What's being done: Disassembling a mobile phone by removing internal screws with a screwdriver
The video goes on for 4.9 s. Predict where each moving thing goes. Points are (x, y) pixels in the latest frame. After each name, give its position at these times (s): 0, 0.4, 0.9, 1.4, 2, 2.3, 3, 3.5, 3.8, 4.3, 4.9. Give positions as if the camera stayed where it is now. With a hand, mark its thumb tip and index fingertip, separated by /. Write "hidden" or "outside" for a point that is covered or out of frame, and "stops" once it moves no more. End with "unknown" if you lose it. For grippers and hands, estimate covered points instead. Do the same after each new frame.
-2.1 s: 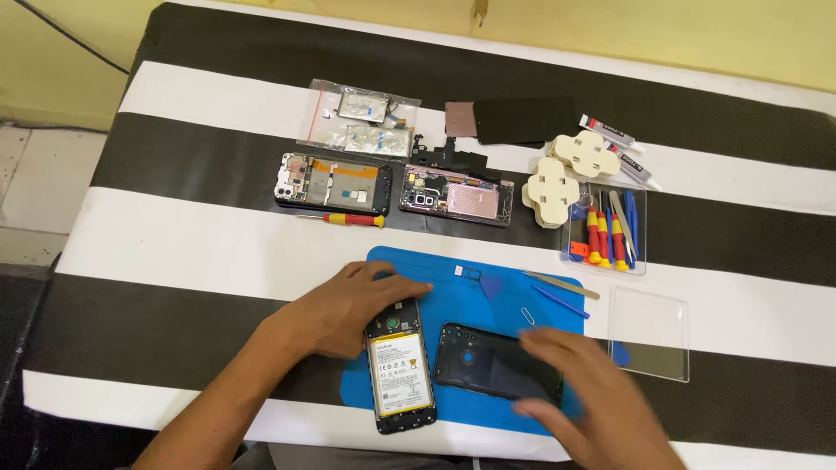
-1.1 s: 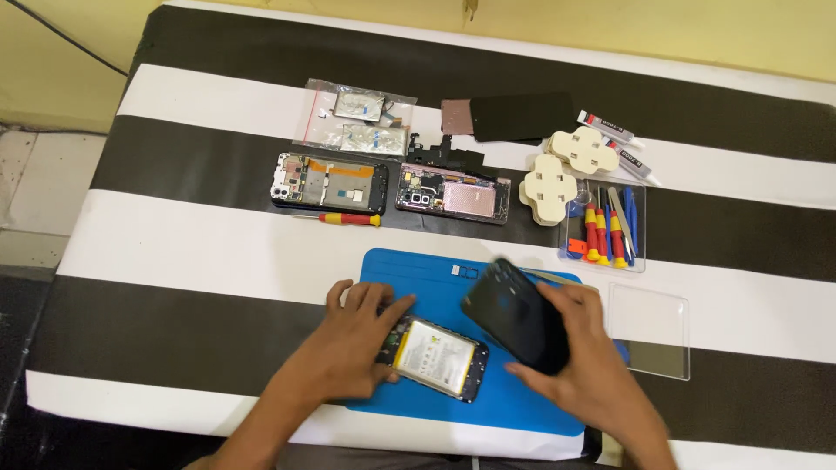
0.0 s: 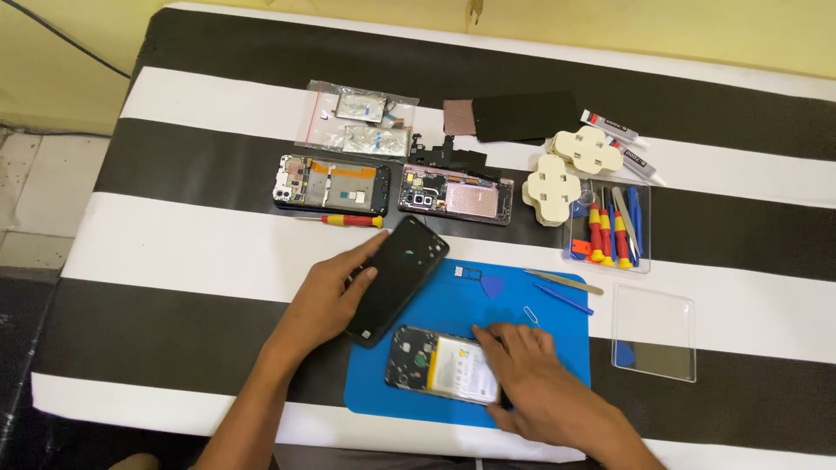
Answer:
opened phone with white battery: (448, 367) (461, 381) (465, 380) (457, 364) (461, 373) stops
black phone back cover: (395, 279) (390, 309) (423, 314) (414, 291) stops
metal tweezers: (564, 282) (564, 282) (564, 282) (564, 282) (547, 278) (548, 275) (502, 312) (475, 329) (475, 325) (480, 321) (484, 317)
left hand: (374, 271)/(385, 230) (381, 286)/(419, 272) (421, 304)/(438, 277) (427, 399)/(422, 317) (387, 319)/(375, 318) (416, 367)/(413, 321) (426, 397)/(426, 325) stops
right hand: (484, 410)/(471, 335) (507, 416)/(473, 351) (495, 420)/(483, 349) (483, 416)/(486, 329) (555, 287)/(553, 273) (557, 285)/(559, 280) (511, 308)/(499, 311) (492, 328)/(476, 320) (488, 329)/(476, 315) (490, 329)/(479, 316) (492, 326)/(483, 314)

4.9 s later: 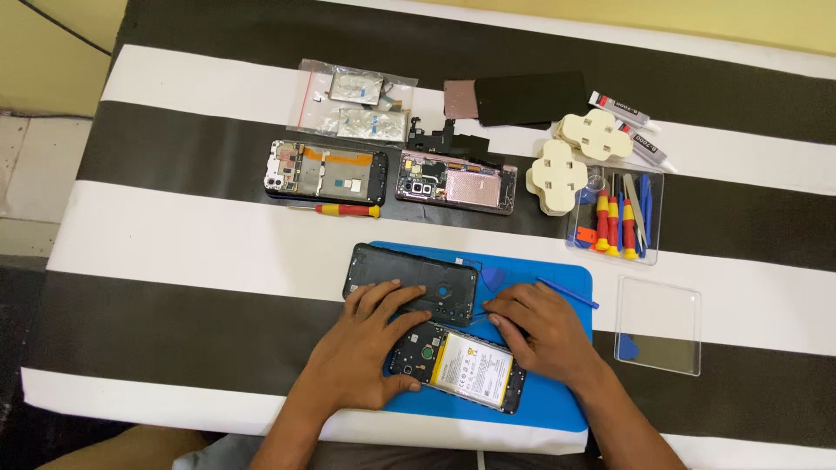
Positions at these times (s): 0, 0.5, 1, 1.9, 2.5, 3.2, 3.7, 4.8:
metal tweezers: (485, 313) (487, 311) (487, 309) (485, 308) (484, 310) (482, 308) (457, 325) (459, 317)
right hand: (492, 320)/(483, 307) (495, 316)/(487, 305) (494, 313)/(486, 304) (494, 313)/(485, 304) (492, 314)/(484, 304) (490, 314)/(482, 301) (468, 337)/(463, 322) (468, 320)/(465, 309)

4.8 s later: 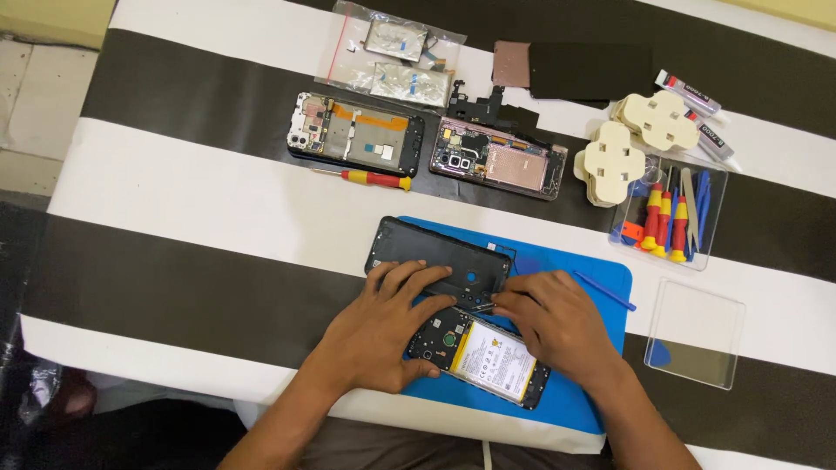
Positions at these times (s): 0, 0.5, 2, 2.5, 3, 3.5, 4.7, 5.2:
metal tweezers: (489, 307) (538, 269) (535, 261) (534, 263) stops
left hand: (445, 375)/(453, 300) (448, 372)/(453, 301) (453, 363)/(454, 303) (453, 361)/(453, 302) (449, 365)/(452, 303) (450, 365)/(452, 303) stops
right hand: (496, 310)/(495, 298) (541, 277)/(538, 262) (539, 271)/(541, 256) (538, 274)/(538, 257) (536, 279)/(535, 264) (534, 282)/(534, 266) (531, 271)/(531, 264) (531, 270)/(531, 264)

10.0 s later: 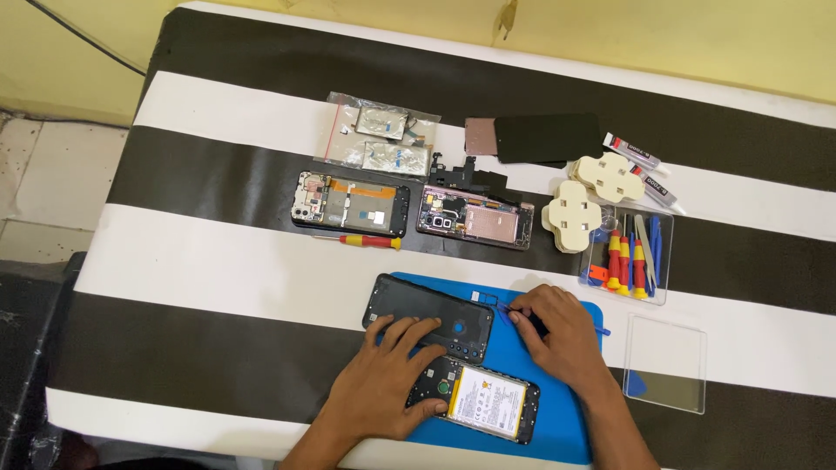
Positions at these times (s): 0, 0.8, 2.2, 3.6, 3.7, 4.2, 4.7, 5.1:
metal tweezers: (507, 309) (507, 310) (507, 308) (509, 311) (509, 309) (528, 302) (538, 276) (538, 276)
left hand: (449, 406)/(444, 352) (448, 406)/(444, 352) (450, 404)/(444, 351) (448, 409)/(443, 352) (449, 408)/(444, 353) (444, 434)/(448, 349) (448, 421)/(444, 350) (442, 379)/(439, 333)
right hand: (511, 316)/(511, 308) (511, 317)/(512, 309) (511, 315)/(510, 308) (512, 316)/(510, 308) (512, 316)/(511, 308) (527, 316)/(523, 307) (601, 279)/(600, 260) (650, 254)/(652, 244)

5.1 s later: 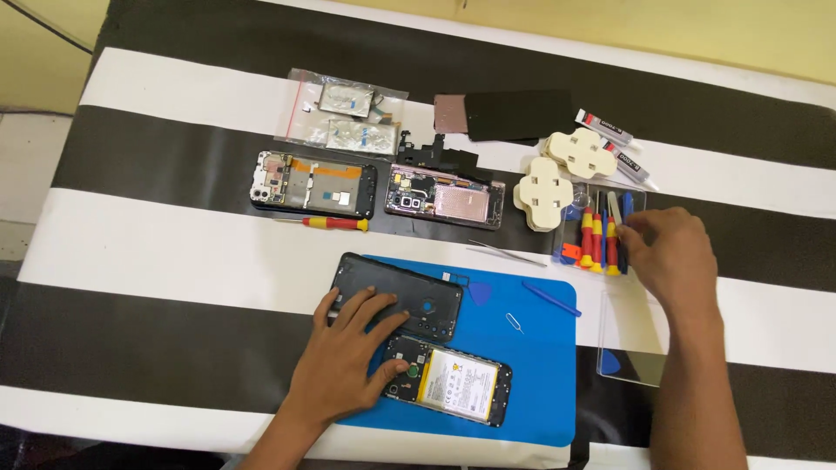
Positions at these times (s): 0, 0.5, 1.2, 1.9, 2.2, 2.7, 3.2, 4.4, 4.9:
red and yellow screwdriver: (597, 240) (597, 240) (598, 224) (611, 236) (574, 310) (557, 348) (558, 346) (609, 237) (609, 237)
left hand: (408, 362)/(406, 315) (414, 364)/(412, 302) (413, 365)/(411, 306) (391, 343)/(396, 309) (455, 324)/(459, 310) (484, 333)/(486, 325) (489, 330)/(487, 325) (411, 313)/(421, 272) (415, 320)/(419, 273)
right hand: (622, 231)/(625, 221) (600, 225)/(605, 225) (587, 239)/(593, 255) (622, 262)/(618, 260) (597, 335)/(583, 316) (567, 370)/(562, 347) (566, 372)/(570, 351) (618, 243)/(639, 236) (592, 253)/(603, 261)

